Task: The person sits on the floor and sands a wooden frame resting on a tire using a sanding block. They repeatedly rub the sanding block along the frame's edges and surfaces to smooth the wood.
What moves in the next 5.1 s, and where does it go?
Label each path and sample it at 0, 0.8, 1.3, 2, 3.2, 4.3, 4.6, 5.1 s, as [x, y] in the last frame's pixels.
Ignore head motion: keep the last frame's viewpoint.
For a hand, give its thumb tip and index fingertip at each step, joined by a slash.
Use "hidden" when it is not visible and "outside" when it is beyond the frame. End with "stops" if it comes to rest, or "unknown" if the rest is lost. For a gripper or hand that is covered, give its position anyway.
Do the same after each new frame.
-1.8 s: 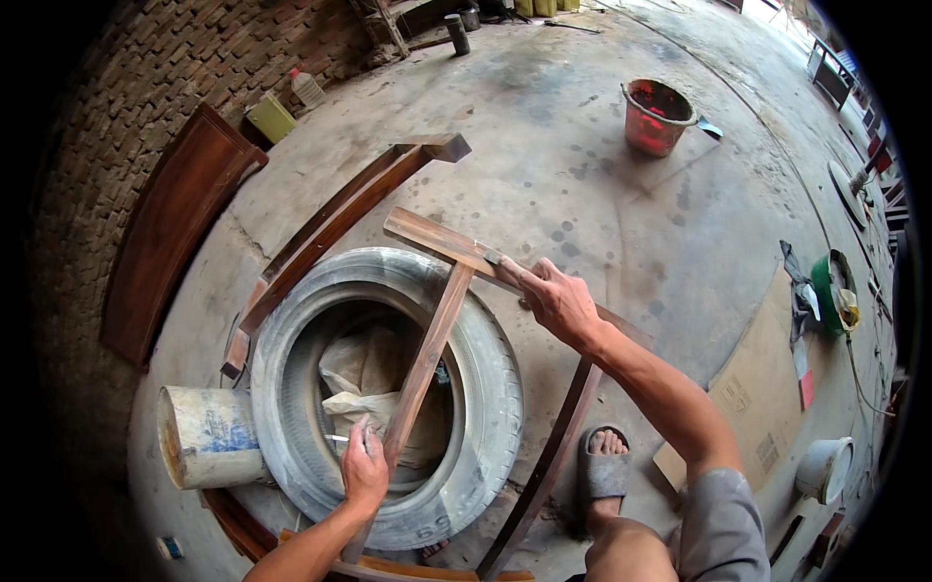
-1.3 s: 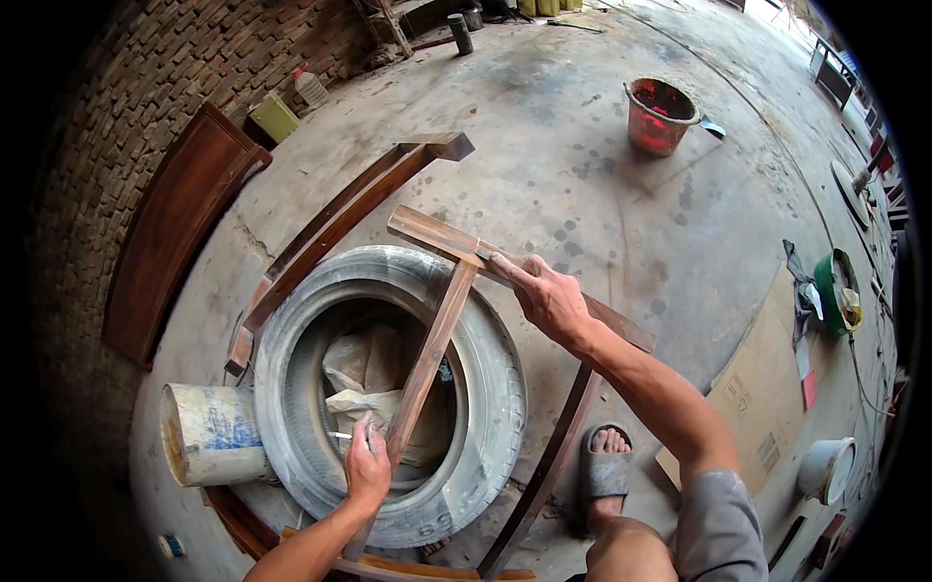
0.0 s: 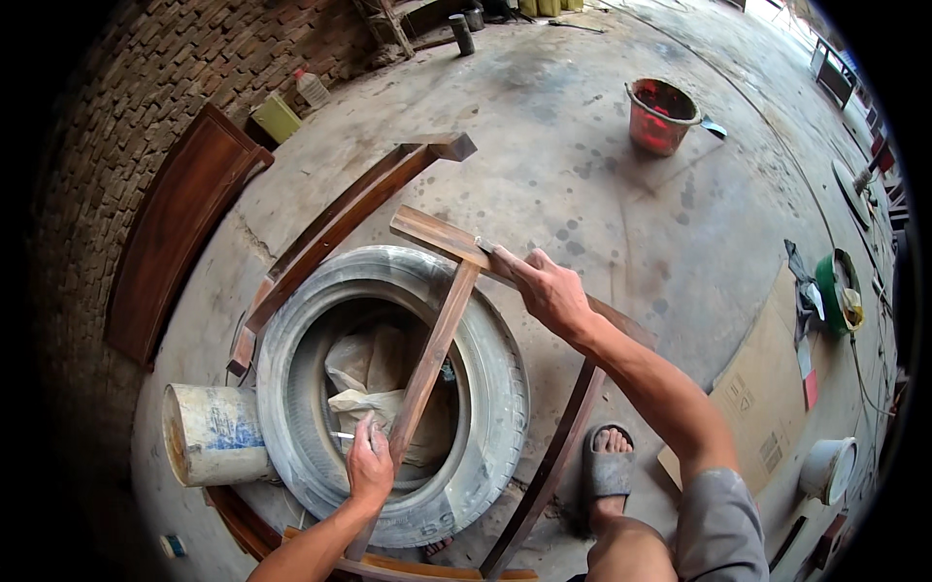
dark wooden frame with two slats: [437, 346] [437, 367] [437, 369] [437, 351] [439, 344] [405, 337] [416, 385] [416, 385]
narrow yellow scraper blade: [489, 250] [429, 231] [423, 227] [502, 257] [513, 266] [733, 430] [740, 436] [740, 436]
white cigarette: [344, 435] [363, 433] [365, 431] [346, 432] [344, 435] [300, 378] [279, 394] [352, 498]
left hand: [379, 432]/[371, 412] [387, 431]/[375, 412] [388, 429]/[375, 411] [380, 429]/[372, 411] [378, 431]/[370, 413] [343, 395]/[332, 377] [332, 423]/[330, 394] outside/[486, 572]
right hand: [524, 282]/[504, 250] [463, 261]/[435, 231] [457, 256]/[428, 225] [522, 286]/[504, 255] [534, 292]/[515, 262] [749, 445]/[760, 426] [760, 533]/[765, 523] [701, 544]/[713, 538]

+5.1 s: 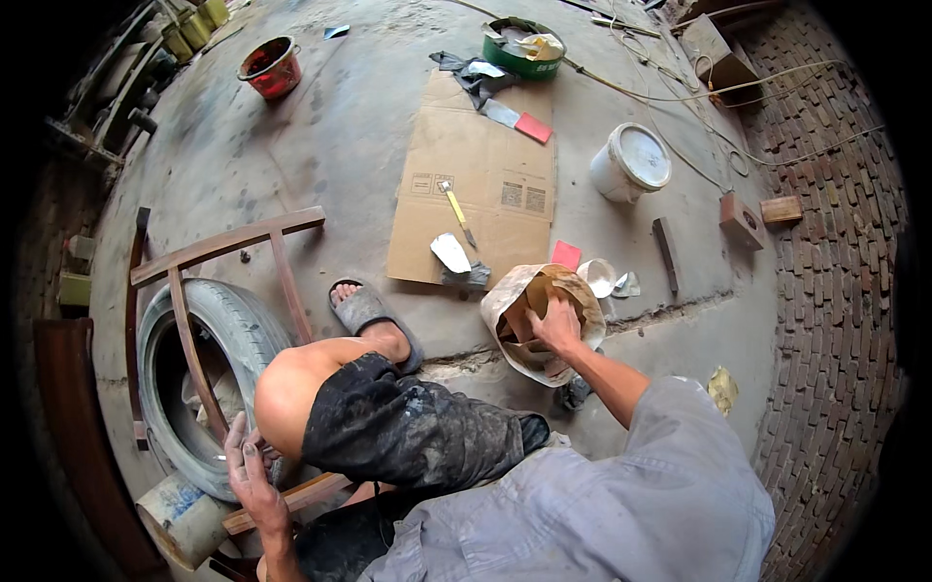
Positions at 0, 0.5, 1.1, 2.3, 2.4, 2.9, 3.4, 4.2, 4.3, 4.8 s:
dark wooden frame with two slats: [189, 349] [189, 349] [189, 349] [189, 349] [189, 349] [189, 349] [191, 335] [198, 331] stops
pale gray sandpaper sheet: hidden [536, 279] [340, 316] [224, 381] [229, 373] [233, 337] [278, 245] [336, 221] [309, 234] [333, 218]
white cigarette: [224, 457] [239, 467] [330, 405] stops
left hand: [243, 443]/[239, 416] [248, 508]/[258, 439] unknown
right hand: [537, 309]/[549, 298] [555, 298]/[542, 288] [389, 316]/[364, 305] [214, 358]/[229, 378] [223, 355]/[232, 372] [227, 304]/[223, 336] [278, 262]/[269, 236] [318, 237]/[323, 215] [307, 245]/[311, 222] [312, 234]/[325, 215]

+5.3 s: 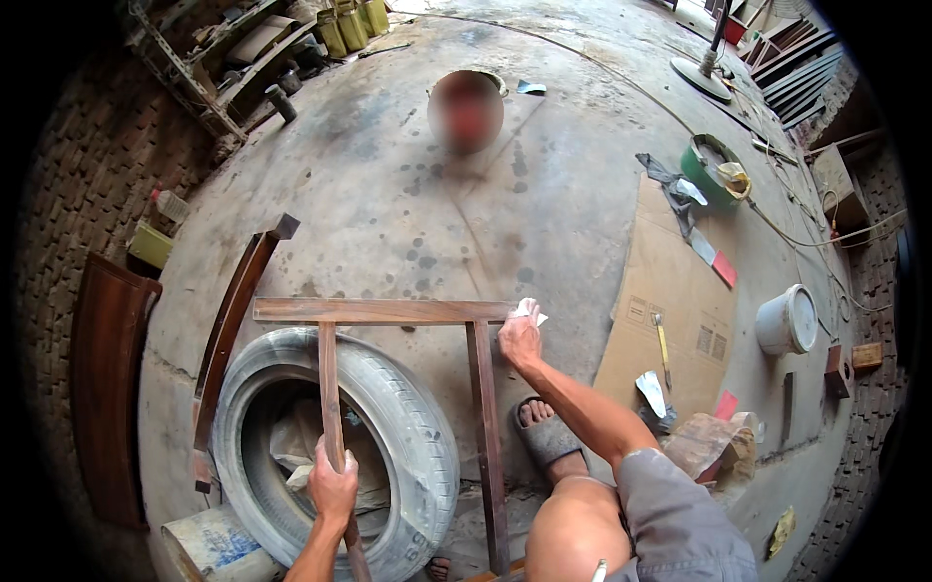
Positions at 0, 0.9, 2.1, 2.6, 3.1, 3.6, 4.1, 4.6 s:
pale gray sandpaper sheet: [527, 313] [499, 322] [511, 321] [415, 326] [433, 329] [504, 319] [438, 311] [441, 316]
right hand: [505, 316]/[520, 302] [490, 340]/[498, 311] [492, 342]/[495, 311] [432, 351]/[429, 315] [433, 349]/[430, 315] [484, 337]/[486, 308] [439, 333]/[438, 303] [456, 337]/[449, 303]

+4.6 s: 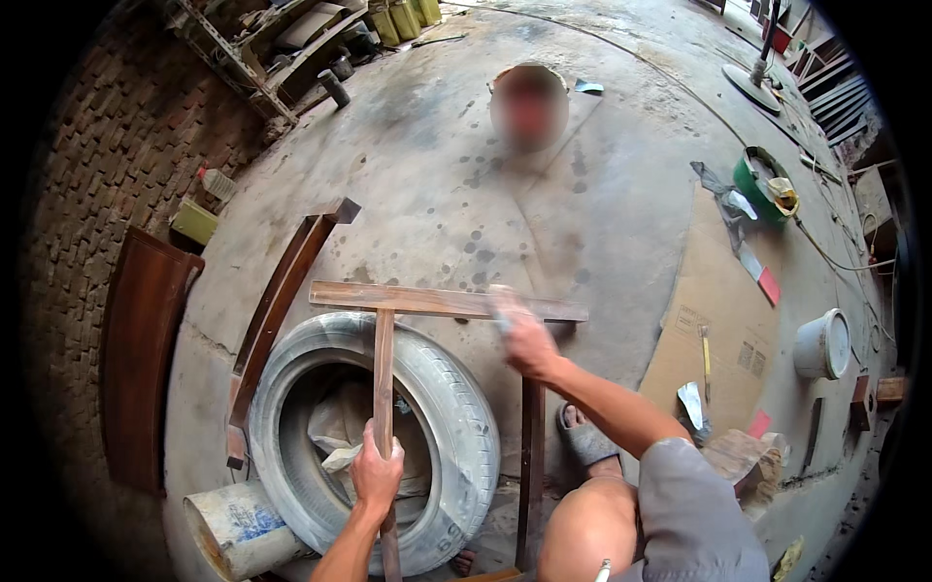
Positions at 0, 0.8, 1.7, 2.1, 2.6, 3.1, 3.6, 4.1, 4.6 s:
dark wooden frame with two slats: [383, 388] [393, 380] [400, 386] [404, 380] [401, 401] [407, 393] [400, 402] [403, 391] [405, 392]
pale gray sandpaper sheet: [501, 308] [411, 293] [471, 303] [439, 293] [368, 298] [345, 286] [360, 302] [403, 304] [385, 294]
right hand: [514, 330]/[511, 296] [415, 311]/[402, 283] [465, 312]/[457, 281] [443, 316]/[431, 282] [372, 320]/[359, 285] [349, 316]/[340, 280] [348, 320]/[340, 284] [407, 318]/[396, 284] [398, 316]/[384, 281]

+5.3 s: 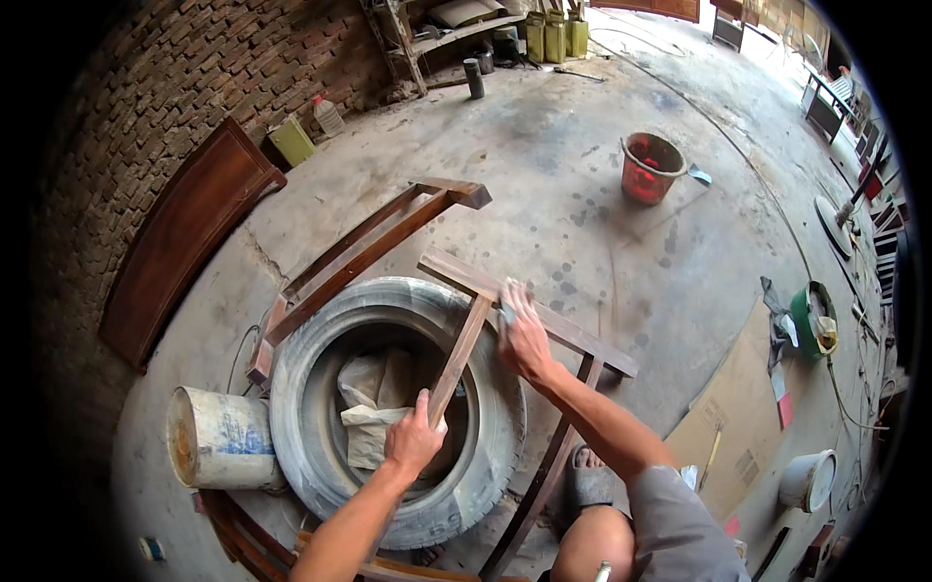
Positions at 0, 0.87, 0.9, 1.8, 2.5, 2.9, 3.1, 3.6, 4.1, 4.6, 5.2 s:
dark wooden frame with two slats: [453, 371] [445, 370] [447, 369] [445, 370] [446, 383] [447, 385] [447, 386] [440, 388] [437, 386] [433, 370] [431, 365]
pale gray sandpaper sheet: [508, 304] [580, 357] [581, 354] [493, 303] [439, 270] [425, 262] [431, 268] [437, 289] [433, 270] [562, 345] [609, 361]
right hand: [514, 328]/[516, 296] [560, 364]/[563, 335] [560, 365]/[563, 336] [486, 327]/[483, 292] [434, 296]/[428, 259] [429, 296]/[422, 260] [430, 294]/[428, 259] [428, 308]/[429, 268] [438, 304]/[443, 267] [561, 366]/[569, 339] [592, 367]/[608, 359]

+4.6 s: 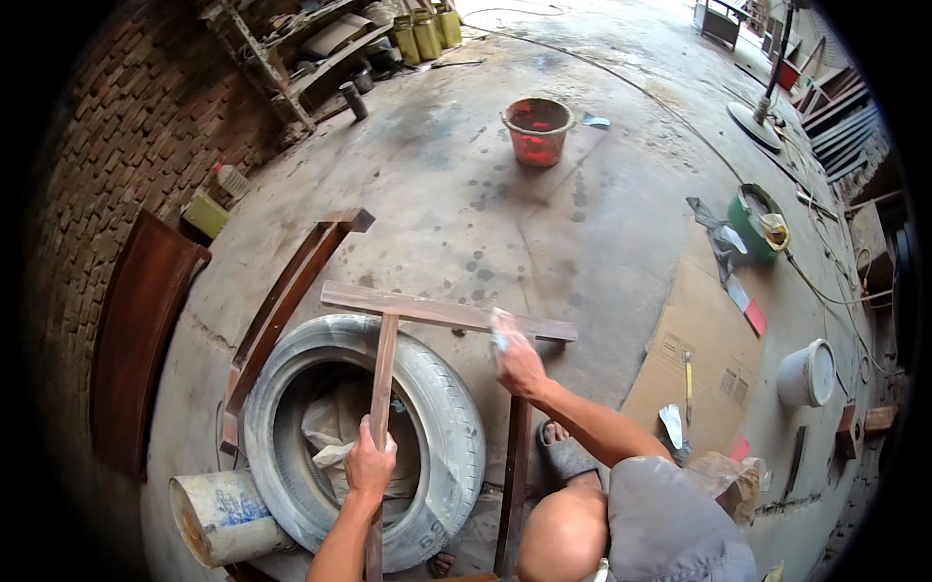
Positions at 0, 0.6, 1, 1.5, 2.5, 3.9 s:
dark wooden frame with two slats: [382, 390] [378, 386] [376, 386] [382, 385] [387, 386] [404, 369]
pale gray sandpaper sheet: [501, 329] [558, 328] [560, 325] [537, 358] [540, 379] [421, 298]
left hand: [389, 439]/[365, 415] [387, 436]/[365, 412] [385, 437]/[363, 415] [389, 439]/[365, 413] [393, 434]/[367, 410] [415, 426]/[385, 403]
right hand: [507, 349]/[507, 320] [543, 339]/[557, 327] [543, 332]/[559, 318] [535, 374]/[532, 345] [541, 393]/[525, 365] [427, 330]/[408, 304]

